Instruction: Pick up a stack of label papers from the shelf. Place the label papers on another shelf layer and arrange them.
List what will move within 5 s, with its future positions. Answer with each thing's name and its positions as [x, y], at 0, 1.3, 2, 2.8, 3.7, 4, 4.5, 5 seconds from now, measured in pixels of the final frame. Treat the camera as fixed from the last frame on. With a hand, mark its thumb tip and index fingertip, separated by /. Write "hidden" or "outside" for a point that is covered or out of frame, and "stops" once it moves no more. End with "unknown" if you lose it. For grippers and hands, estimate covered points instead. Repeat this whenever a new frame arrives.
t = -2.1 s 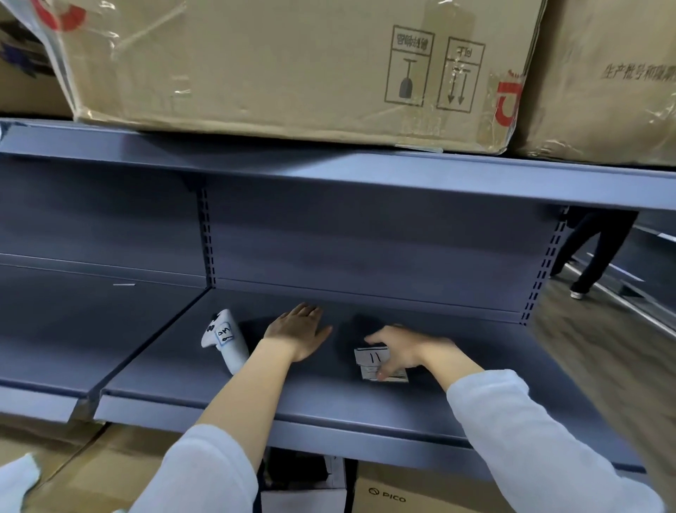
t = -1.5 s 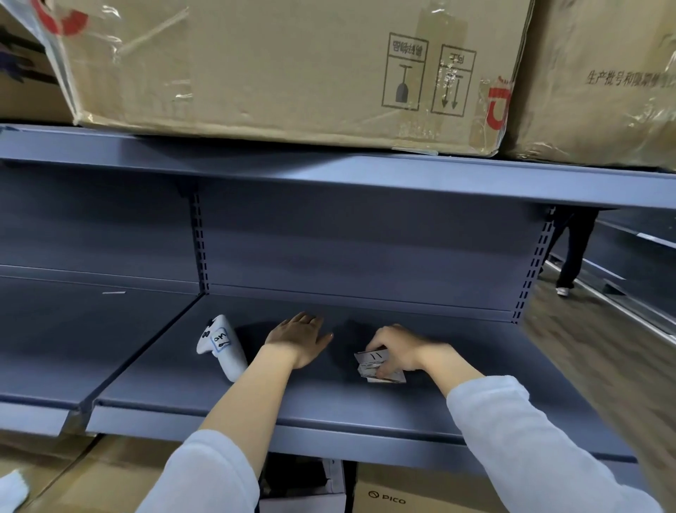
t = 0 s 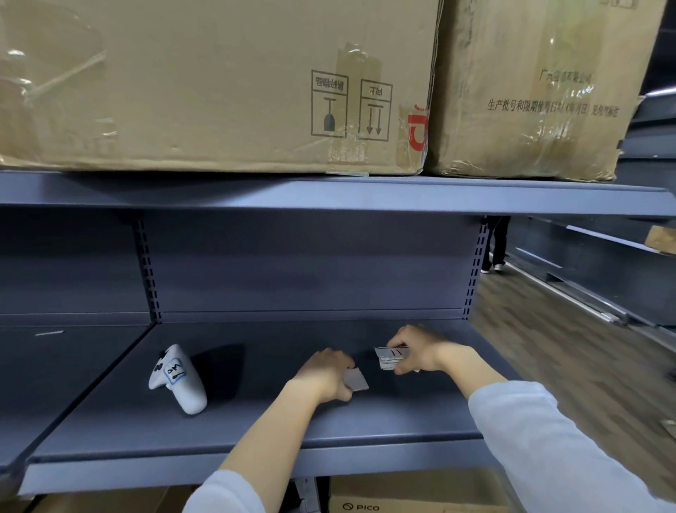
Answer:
white paper label marked 11: [391, 354] outside hidden hidden hidden hidden hidden hidden
right hand: [394, 370]/[392, 361] outside unknown

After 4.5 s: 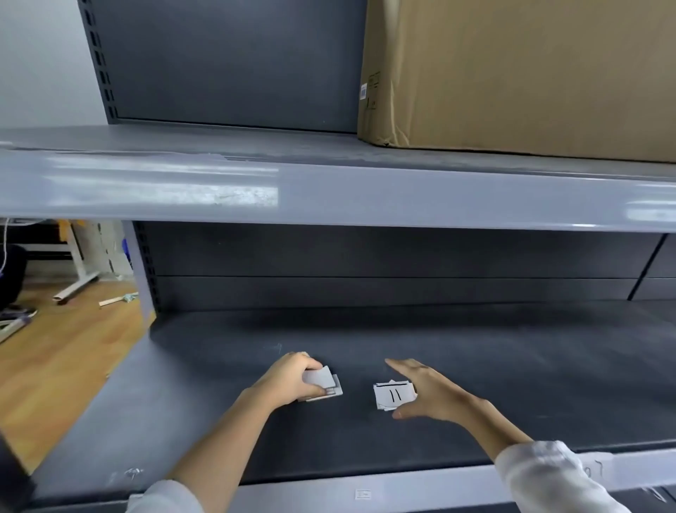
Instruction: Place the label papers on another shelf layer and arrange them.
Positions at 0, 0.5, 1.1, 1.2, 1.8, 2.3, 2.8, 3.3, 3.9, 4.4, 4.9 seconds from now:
white paper label marked 11: [395, 395] [395, 399] [395, 399] [395, 399] [395, 399] [395, 399] [395, 399] [395, 394] [359, 375] [340, 374] [360, 362]
white paper label marked 12: [320, 379] [264, 381] [251, 385] stops
white paper label marked 09: hidden [318, 387] [313, 376] [315, 368] [289, 367] [285, 376] hidden hidden [278, 374] stops
white paper label marked 01: hidden hidden hidden hidden hidden hidden hidden hidden hidden [396, 393] [404, 382]
left hand: [325, 389]/[317, 385] [272, 367]/[273, 379] [252, 356]/[260, 356] [271, 362]/[273, 351] [272, 359]/[274, 366] [286, 369]/[284, 359] [307, 366]/[310, 372] [308, 362]/[315, 358] [357, 387]/[360, 371] [338, 383]/[336, 353] [363, 362]/[353, 333]
right hand: [390, 410]/[386, 353] [340, 383]/[336, 344] [316, 386]/[311, 371] [315, 376]/[313, 362] [319, 372]/[316, 356] [325, 375]/[324, 379] [348, 354]/[345, 359] [399, 407]/[388, 384] [361, 391]/[355, 358] [405, 410]/[391, 381] [414, 393]/[404, 369]

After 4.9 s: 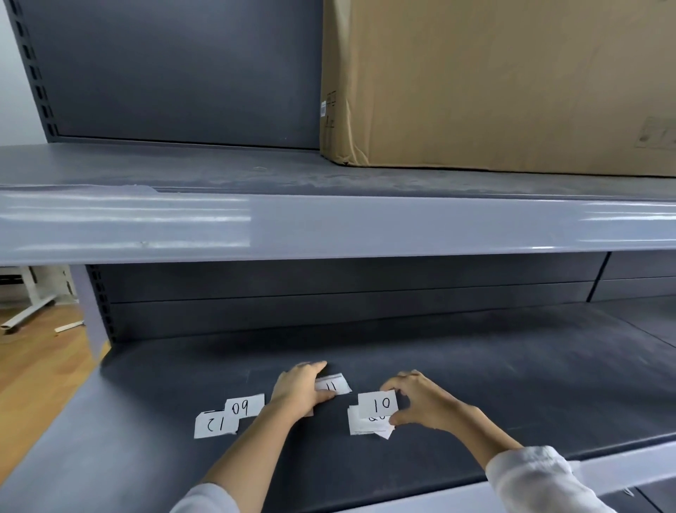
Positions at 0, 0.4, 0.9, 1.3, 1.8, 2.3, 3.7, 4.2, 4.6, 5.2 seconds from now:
white paper label marked 01: [377, 403] [352, 391] [330, 399] [302, 396] [285, 402] [279, 399] [309, 393] [306, 398] [312, 380] [288, 373]
white paper label marked 08: [371, 421] [371, 421] [371, 421] [371, 421] [378, 393] [390, 396] hidden [378, 393] stops
white paper label marked 02: hidden hidden hidden hidden [373, 417] [373, 417] [325, 386] hidden hidden hidden
white paper label marked 03: hidden hidden hidden hidden hidden hidden hidden [369, 412] [338, 390] hidden
left hand: [334, 385]/[324, 353] [349, 409]/[355, 385] [330, 416]/[329, 400] [314, 409]/[307, 387] [281, 413]/[291, 391] [276, 410]/[284, 391] [306, 408]/[313, 387] [305, 411]/[306, 392] [304, 396]/[313, 367] [286, 391]/[290, 365]
right hand: [387, 415]/[377, 389] [361, 401]/[353, 376] [340, 409]/[330, 377] [381, 425]/[370, 389] [384, 408]/[381, 391] [384, 407]/[377, 386] [319, 406]/[312, 356] [382, 422]/[374, 396] [351, 401]/[335, 349] [342, 405]/[334, 361]

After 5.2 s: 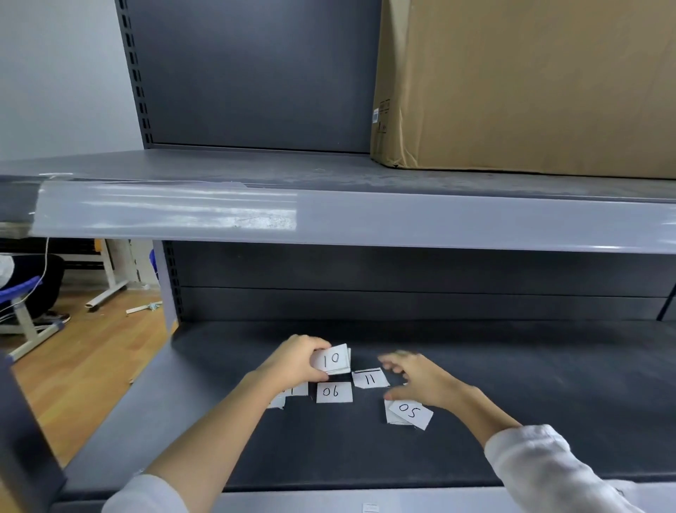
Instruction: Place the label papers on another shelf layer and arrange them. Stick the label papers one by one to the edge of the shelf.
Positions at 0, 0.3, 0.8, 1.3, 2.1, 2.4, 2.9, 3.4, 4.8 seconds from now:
white paper label marked 01: [332, 359] [310, 359] [328, 366] [333, 368] [313, 369] [311, 374] [324, 363] [306, 373] [309, 148]
white paper label marked 05: [411, 413] [409, 409] [421, 390] [432, 396] [441, 394] stops
white paper label marked 04: hidden hidden [405, 413] [405, 413] [361, 413] [359, 419] [343, 371] hidden hidden
left hand: [329, 374]/[334, 351] [308, 373]/[313, 355] [326, 382]/[330, 365] [330, 384]/[336, 362] [309, 385]/[315, 367] [306, 389]/[312, 370] [324, 380]/[325, 364] [303, 392]/[306, 359] [303, 173]/[307, 161]
right hand: [381, 393]/[374, 353] [414, 420]/[403, 385] [430, 402]/[419, 383] [418, 411]/[409, 380] [370, 392]/[371, 401] [371, 405]/[374, 407] [340, 386]/[346, 383] [324, 377]/[318, 358] [313, 146]/[321, 146]

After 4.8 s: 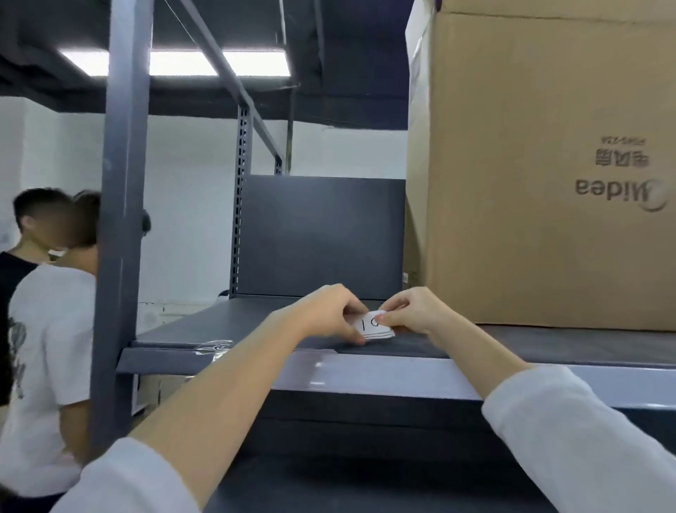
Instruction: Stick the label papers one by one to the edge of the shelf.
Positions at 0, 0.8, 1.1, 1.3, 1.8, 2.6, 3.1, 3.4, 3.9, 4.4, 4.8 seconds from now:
white paper label marked 01: [372, 324] [358, 311] [339, 276] [319, 269] [312, 320] [307, 332] [305, 360] [306, 365] [295, 365] stops
white paper label marked 02: hidden [360, 335] [360, 335] [360, 335] [360, 335] [360, 335] [360, 335] [360, 335] [360, 335] [356, 330] [387, 300]
left hand: [367, 339]/[369, 330] [359, 296]/[362, 299] [332, 266]/[334, 269] [304, 258]/[307, 265] [269, 366]/[283, 357] [266, 349]/[278, 352] [262, 346]/[271, 353] [266, 346]/[274, 354] [361, 372]/[369, 356] [361, 390]/[368, 369] [372, 362]/[374, 369]
right hand: [373, 320]/[376, 317] [369, 289]/[360, 292] [342, 277]/[336, 280] [329, 266]/[324, 272] [316, 302]/[310, 313] [305, 314]/[300, 322] [314, 337]/[292, 344] [315, 340]/[314, 350] [383, 318]/[389, 333] [363, 328]/[346, 320] [395, 292]/[388, 291]

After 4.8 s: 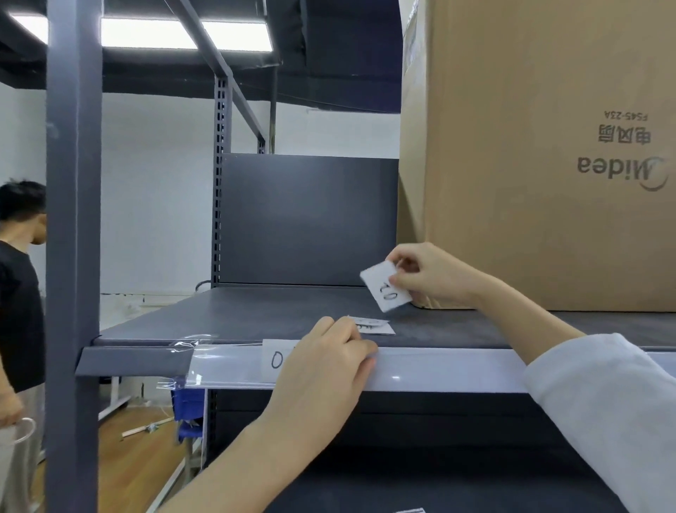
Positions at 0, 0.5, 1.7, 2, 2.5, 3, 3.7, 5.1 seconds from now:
white paper label marked 02: [386, 286] [468, 311] [491, 364] stops
white paper label marked 03: [368, 323] [368, 323] [368, 323] [368, 323] [356, 318] [458, 283] outside outside
left hand: [372, 354]/[373, 361] [406, 326]/[409, 331] [420, 339]/[421, 351] [411, 399]/[406, 362] [404, 413]/[405, 363] [409, 396]/[407, 359] outside/[641, 351] outside/[646, 371]
right hand: [393, 277]/[385, 275] [475, 298]/[459, 279] [495, 343]/[499, 356] [444, 307]/[443, 320] [361, 322]/[358, 304] [452, 283]/[440, 262] outside outside

